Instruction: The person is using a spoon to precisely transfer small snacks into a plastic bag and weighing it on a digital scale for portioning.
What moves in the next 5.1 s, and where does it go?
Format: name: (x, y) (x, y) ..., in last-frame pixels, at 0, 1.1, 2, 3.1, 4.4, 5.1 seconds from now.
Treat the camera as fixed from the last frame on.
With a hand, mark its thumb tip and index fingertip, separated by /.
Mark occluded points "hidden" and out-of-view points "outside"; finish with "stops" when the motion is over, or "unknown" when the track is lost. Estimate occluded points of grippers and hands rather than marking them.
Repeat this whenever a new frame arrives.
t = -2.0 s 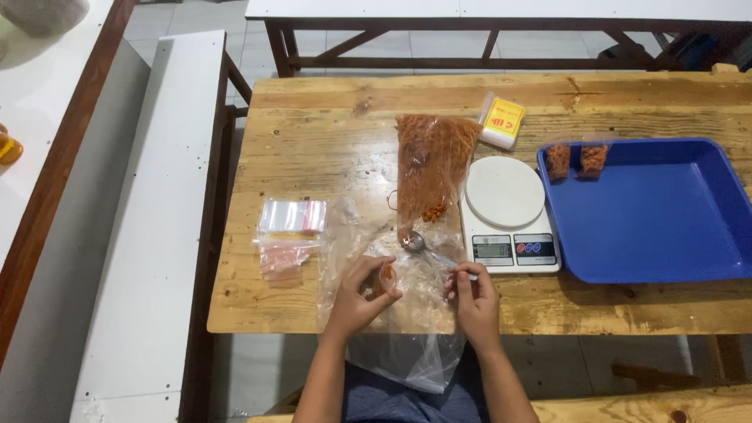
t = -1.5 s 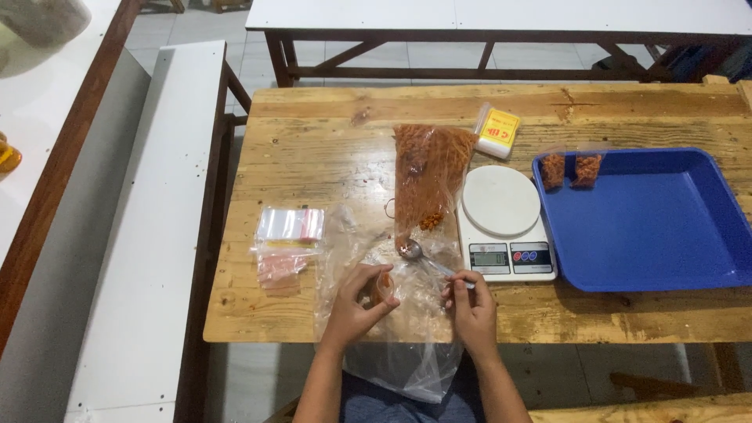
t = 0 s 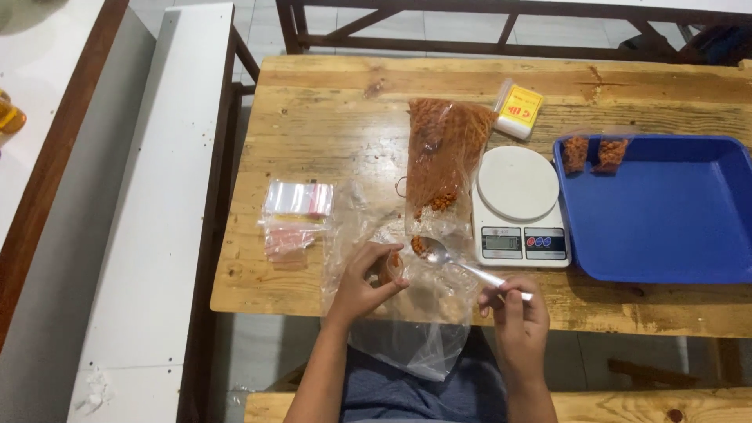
metal spoon: (468, 268) (449, 274) (452, 242) (467, 248) (440, 289) (448, 235)
left hand: (408, 280)/(404, 248) (398, 268)/(393, 245) (411, 281)/(402, 245) stops
right hand: (511, 291)/(501, 293) (483, 294)/(474, 294) (473, 254)/(468, 254) (493, 263)/(488, 262) (470, 332)/(466, 324) (458, 248)/(456, 247)

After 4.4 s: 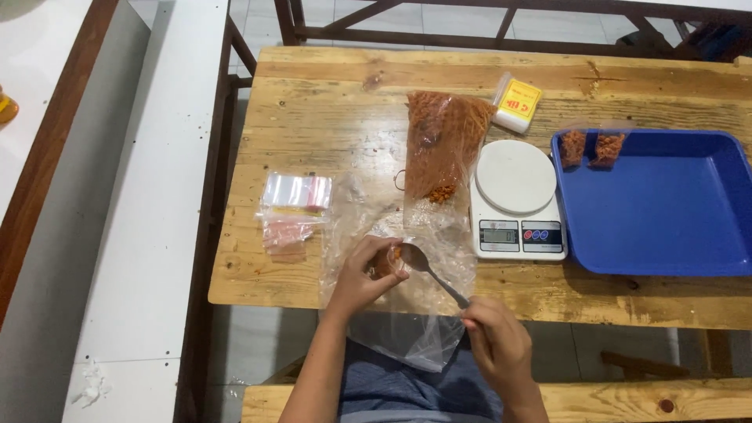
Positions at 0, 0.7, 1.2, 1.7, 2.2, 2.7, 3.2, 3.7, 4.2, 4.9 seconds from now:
metal spoon: (438, 280) (446, 227) (458, 241) (442, 281) (440, 281) (454, 226) (446, 235) (453, 250) (427, 243) (425, 238)
small clear zip bag of orange snacks: (388, 261) (387, 261) (386, 261) (385, 260) (385, 260) (385, 260) (386, 258) (387, 258) (375, 250) (374, 249)
left hand: (407, 273)/(402, 243) (408, 275)/(399, 238) (408, 274)/(399, 238) (406, 272)/(399, 240) (405, 271)/(399, 239) (408, 275)/(399, 237) (407, 276)/(398, 238) (407, 273)/(398, 236) (397, 262)/(385, 232) (397, 261)/(382, 232)
right hand: (468, 321)/(464, 314) (456, 240)/(454, 238) (488, 266)/(479, 265) (472, 318)/(469, 315) (470, 321)/(467, 314) (471, 241)/(469, 238) (465, 250)/(461, 249) (484, 268)/(478, 267) (445, 253)/(443, 252) (455, 255)/(449, 254)

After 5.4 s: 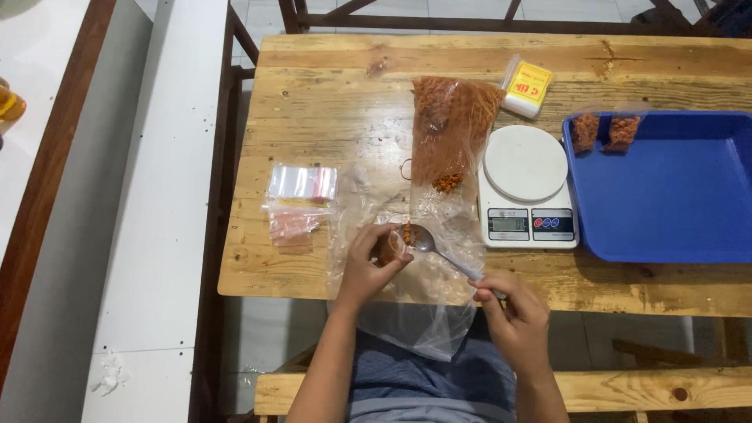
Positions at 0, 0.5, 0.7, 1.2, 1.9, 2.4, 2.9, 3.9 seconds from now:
metal spoon: (450, 261) (447, 270) (458, 265) (455, 208) (473, 226) (457, 264) (441, 263) (476, 231)
right hand: (479, 292)/(477, 287) (470, 306)/(468, 302) (485, 300)/(484, 297) (464, 225)/(463, 223) (501, 242)/(495, 243) (486, 295)/(487, 292) (459, 294)/(460, 293) (497, 264)/(490, 263)

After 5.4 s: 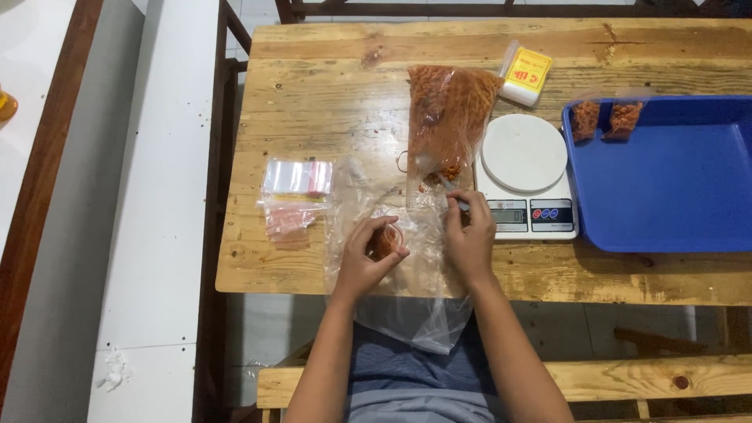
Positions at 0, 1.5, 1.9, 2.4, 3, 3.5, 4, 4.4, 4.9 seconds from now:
metal spoon: (448, 186) (443, 260) (441, 262) (439, 266) (475, 225) (448, 211) (440, 213) stops
right hand: (448, 202)/(446, 200) (475, 287)/(465, 283) (469, 290)/(461, 283) (466, 302)/(455, 292) (492, 238)/(486, 233) (456, 233)/(455, 219) (395, 248)/(393, 230) (402, 244)/(399, 224) (408, 235)/(404, 227)

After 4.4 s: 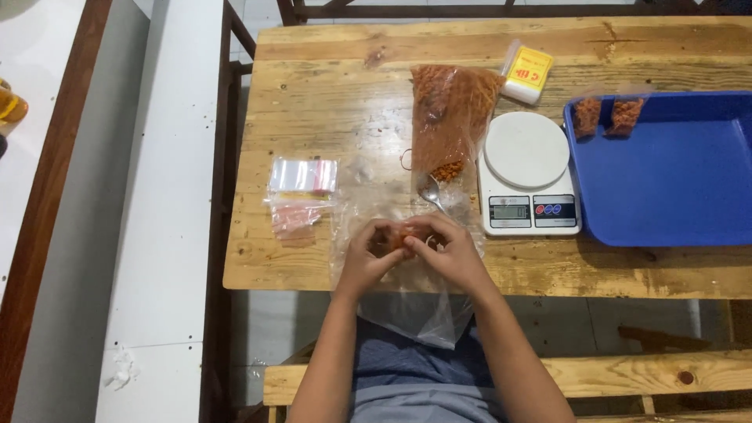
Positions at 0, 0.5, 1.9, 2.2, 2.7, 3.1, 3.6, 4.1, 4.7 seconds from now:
metal spoon: (441, 207) (441, 207) (451, 200) (457, 203) (471, 229) (444, 252) (455, 246) (443, 196) (448, 196)
left hand: (410, 251)/(400, 227) (412, 252)/(396, 212) (409, 243)/(388, 211) (414, 250)/(390, 213) stops
right hand: (405, 241)/(403, 221) (411, 232)/(407, 225) (453, 217)/(453, 211) (466, 218)/(463, 215) (510, 248)/(502, 252) (472, 279)/(464, 275) (484, 277)/(477, 271) (447, 211)/(445, 207) (455, 215)/(451, 208)

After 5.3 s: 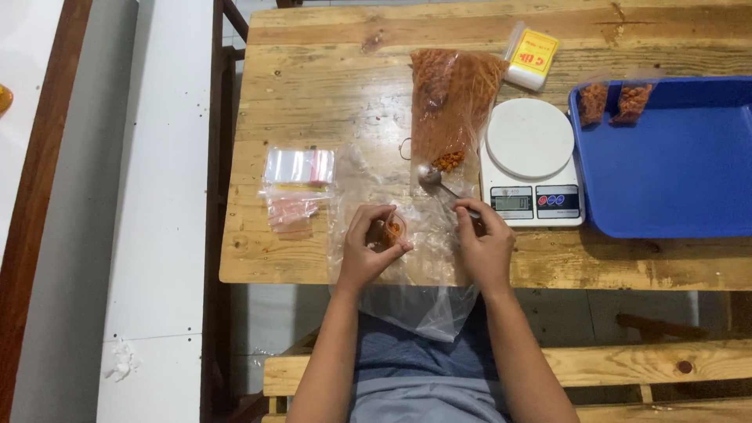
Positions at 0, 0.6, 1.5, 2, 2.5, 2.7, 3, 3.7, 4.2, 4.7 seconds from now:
metal spoon: (451, 193) (458, 199) (441, 253) (462, 195) (462, 199) (468, 210) (451, 243) (470, 221) (444, 185) (469, 230)
right hand: (458, 209)/(455, 205) (472, 216)/(465, 211) (464, 296)/(459, 288) (470, 211)/(469, 211) (480, 217)/(472, 215) (491, 233)/(483, 233) (478, 271)/(472, 271) (485, 249)/(480, 248) (445, 204)/(439, 201) (492, 258)/(479, 257)

